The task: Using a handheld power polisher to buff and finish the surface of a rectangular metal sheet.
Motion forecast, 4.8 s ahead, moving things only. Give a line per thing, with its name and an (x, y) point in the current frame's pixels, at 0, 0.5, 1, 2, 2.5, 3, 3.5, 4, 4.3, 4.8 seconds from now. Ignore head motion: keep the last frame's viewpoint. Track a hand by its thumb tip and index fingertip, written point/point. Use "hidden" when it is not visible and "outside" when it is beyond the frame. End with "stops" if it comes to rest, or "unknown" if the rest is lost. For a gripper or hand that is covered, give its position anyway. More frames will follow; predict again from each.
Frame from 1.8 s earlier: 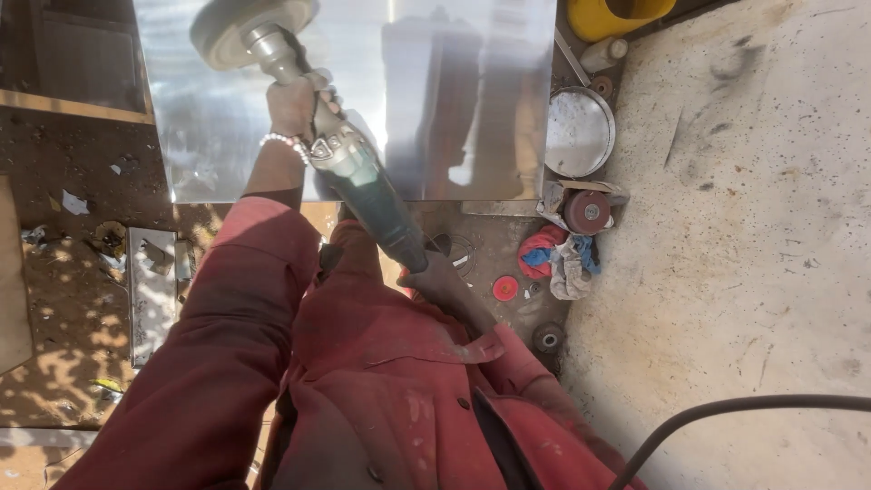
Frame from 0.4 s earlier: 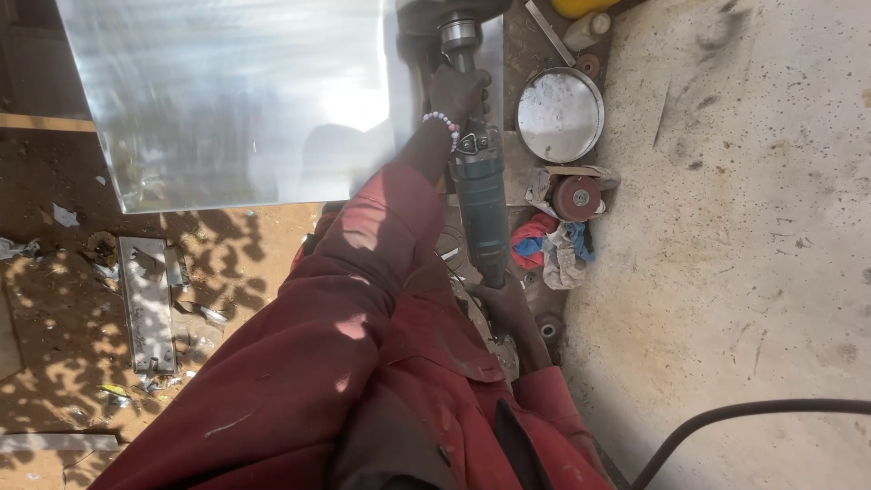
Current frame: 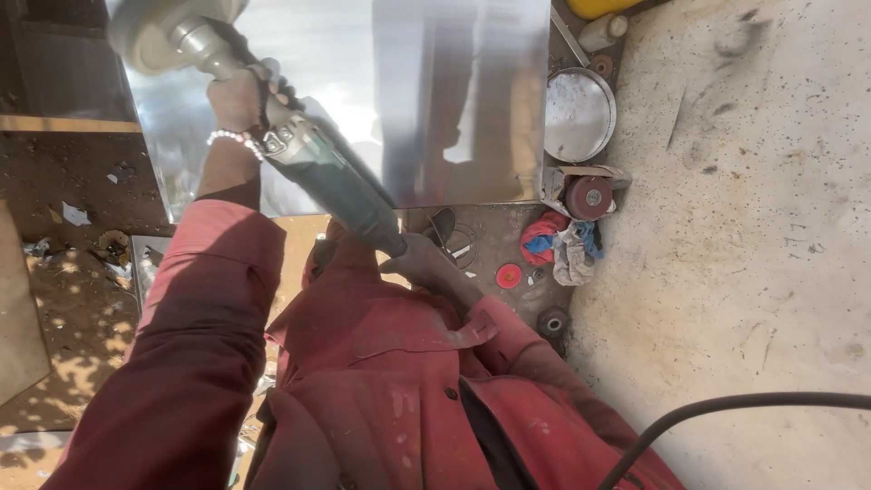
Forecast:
green power polisher with buffing wheel: (297, 147) (295, 147) (551, 172) (233, 149) (500, 162) (488, 155) (206, 129) (395, 143) (545, 147) (422, 139)
left hand: (268, 79)/(262, 79) (257, 90)/(255, 85) (557, 103)/(553, 108) (188, 99)/(191, 99) (507, 89)/(499, 88) (489, 83)/(474, 72) (165, 72)/(157, 78) (357, 51)/(373, 66) (554, 61)/(540, 72) (414, 61)/(407, 60)
right hand: (383, 270)/(395, 262) (391, 266)/(403, 258) (527, 300)/(545, 310) (347, 267)/(361, 259) (497, 294)/(516, 300) (481, 288)/(494, 293) (324, 248)/(330, 245) (445, 275)/(452, 267) (522, 280)/(529, 285) (446, 272)/(458, 270)

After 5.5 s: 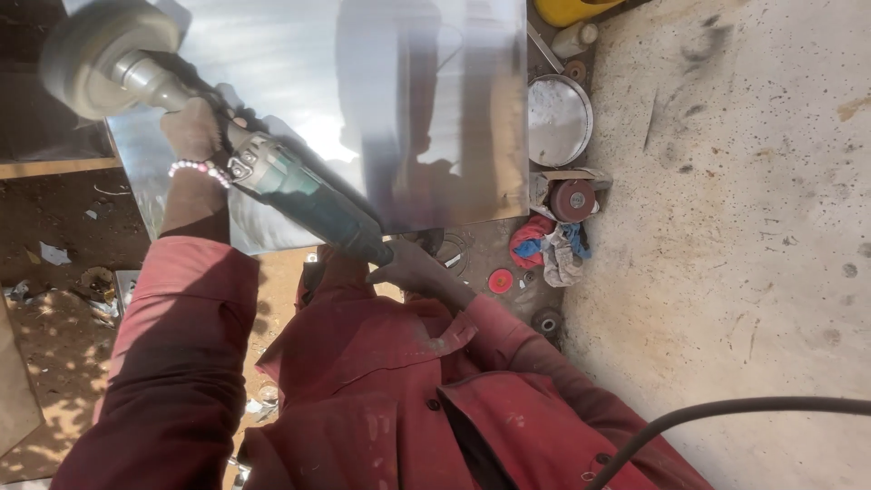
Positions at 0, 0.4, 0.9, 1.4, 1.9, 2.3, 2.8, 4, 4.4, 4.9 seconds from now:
green power polisher with buffing wheel: (261, 166) (505, 153) (463, 147) (177, 153) (333, 152) (531, 156) (503, 160) (526, 140) (409, 142) (194, 146)
left hand: (224, 108)/(217, 102) (504, 80)/(491, 77) (462, 73)/(445, 63) (137, 102)/(127, 106) (308, 73)/(305, 83) (537, 76)/(529, 78) (506, 81)/(496, 85) (530, 57)/(526, 66) (390, 60)/(381, 57) (141, 78)/(140, 84)
right hand: (372, 281)/(376, 264) (502, 282)/(517, 286) (470, 278)/(486, 280) (307, 266)/(302, 262) (413, 269)/(428, 263) (521, 283)/(540, 288) (524, 282)/(522, 273) (518, 269)/(533, 274) (448, 272)/(459, 267) (315, 258)/(324, 251)

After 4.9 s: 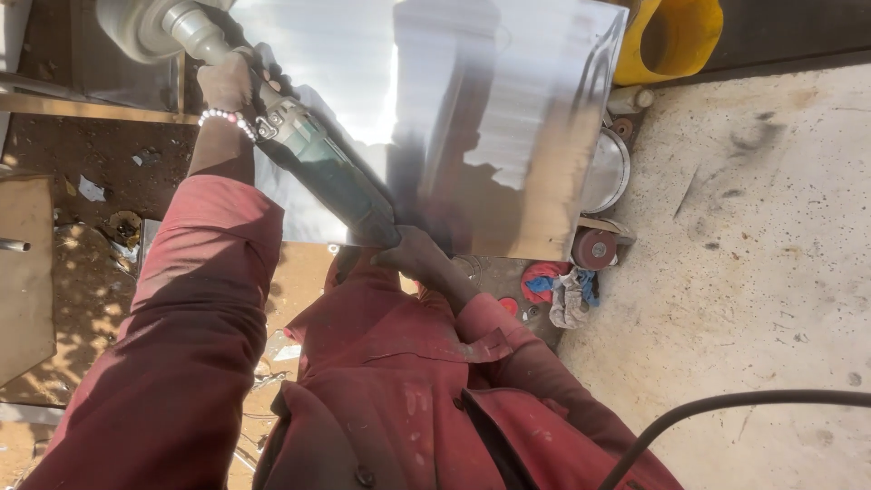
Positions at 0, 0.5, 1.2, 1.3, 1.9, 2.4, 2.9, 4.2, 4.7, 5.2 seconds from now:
green power polisher with buffing wheel: (288, 133) (448, 164) (558, 184) (523, 172) (279, 125) (476, 169) (538, 139) (510, 165) (529, 113) (525, 119)
left hand: (252, 60)/(247, 63) (444, 87)/(441, 93) (579, 110)/(568, 111) (538, 99)/(526, 95) (241, 52)/(218, 71) (479, 94)/(476, 91) (581, 85)/(566, 69) (569, 129)/(567, 122) unknown
right hand: (377, 260)/(383, 255) (477, 294)/(490, 292) (530, 300)/(541, 302) (511, 297)/(520, 296) (377, 250)/(387, 243) (488, 297)/(495, 289) (470, 261)/(476, 273) (413, 250)/(418, 264) (450, 229)/(461, 245) (461, 254)/(472, 261)

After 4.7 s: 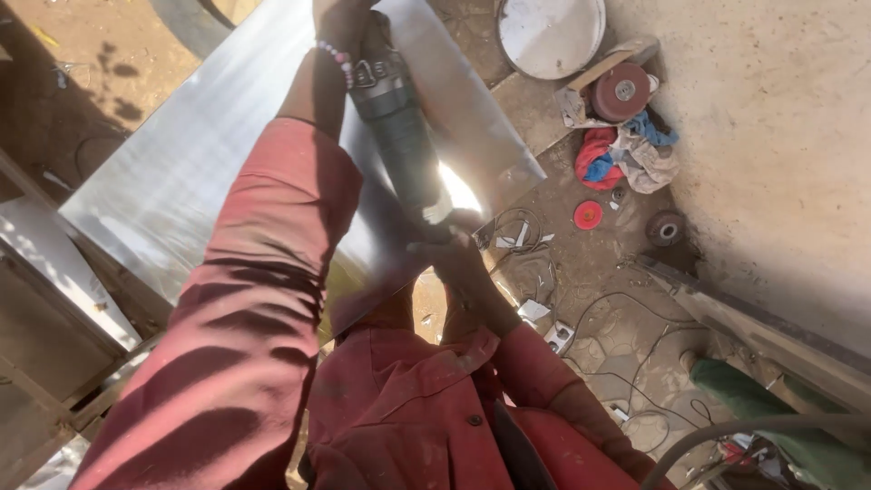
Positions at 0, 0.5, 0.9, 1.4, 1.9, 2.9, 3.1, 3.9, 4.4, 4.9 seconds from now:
green power polisher with buffing wheel: (381, 93) (387, 98) (261, 211) (272, 203) (208, 243) (433, 72) (467, 53) (197, 253) (328, 169) (470, 70)
right hand: (410, 249)/(433, 252) (450, 250)/(467, 247) (369, 313)/(382, 303) (366, 319)/(379, 295) (316, 340)/(332, 323) (487, 226)/(510, 233) (519, 209)/(543, 212) (333, 316)/(346, 300) (440, 265)/(447, 248) (529, 213)/(553, 215)

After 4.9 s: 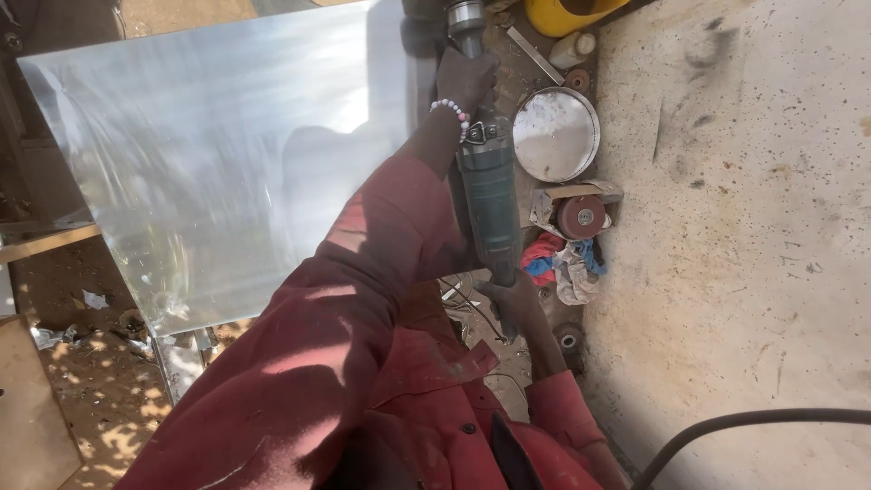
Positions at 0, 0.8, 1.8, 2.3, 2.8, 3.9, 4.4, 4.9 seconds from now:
green power polisher with buffing wheel: (485, 150) (193, 168) (398, 168) (168, 184) (358, 169) (166, 188) (410, 174) (479, 168)
left hand: (495, 60)/(483, 61) (167, 106)/(165, 104) (390, 89)/(377, 83) (125, 135)/(127, 142) (334, 93)/(328, 92) (121, 132)/(123, 132) (390, 97)/(387, 95) (481, 87)/(481, 94)
right hand: (476, 283)/(493, 294) (303, 290)/(315, 282) (427, 296)/(448, 297) (285, 304)/(300, 295) (412, 304)/(430, 302) (276, 308)/(292, 297) (440, 311)/(456, 306) (480, 303)/(500, 311)

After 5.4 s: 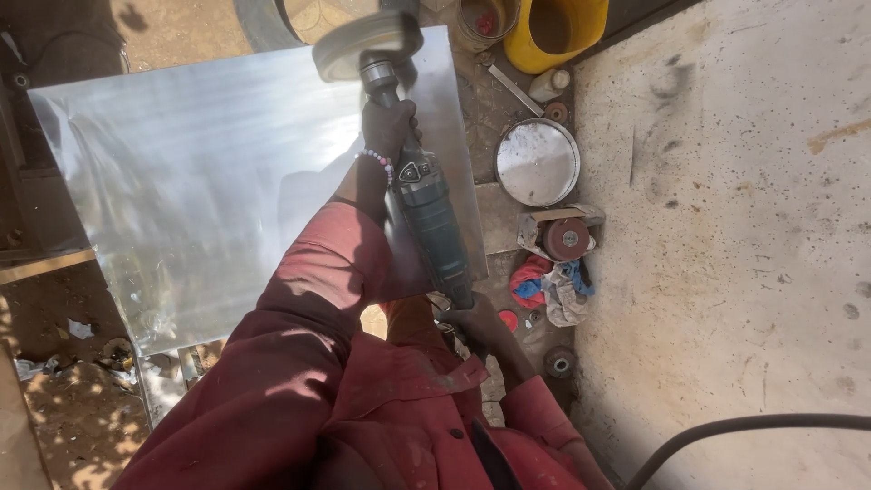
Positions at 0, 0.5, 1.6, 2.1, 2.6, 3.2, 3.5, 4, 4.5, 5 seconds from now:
green power polisher with buffing wheel: (419, 182) (458, 185) (340, 201) (461, 195) (178, 222) (436, 190) (530, 202) (432, 272) (379, 294) (382, 348)
left hand: (417, 110)/(418, 115) (456, 111)/(454, 115) (313, 130)/(309, 127) (455, 125)/(455, 130) (151, 178)/(153, 168) (432, 115)/(430, 118) (550, 133)/(550, 145) (422, 203)/(410, 209) (350, 233)/(342, 234) (372, 290)/(363, 285)
right hand: (438, 312)/(452, 313) (458, 318)/(477, 327) (398, 325)/(419, 322) (466, 330)/(481, 336) (289, 329)/(301, 320) (446, 321)/(468, 327) (486, 330)/(503, 345) (483, 367)/(492, 346) (465, 379)/(474, 357) (441, 453)/(457, 423)

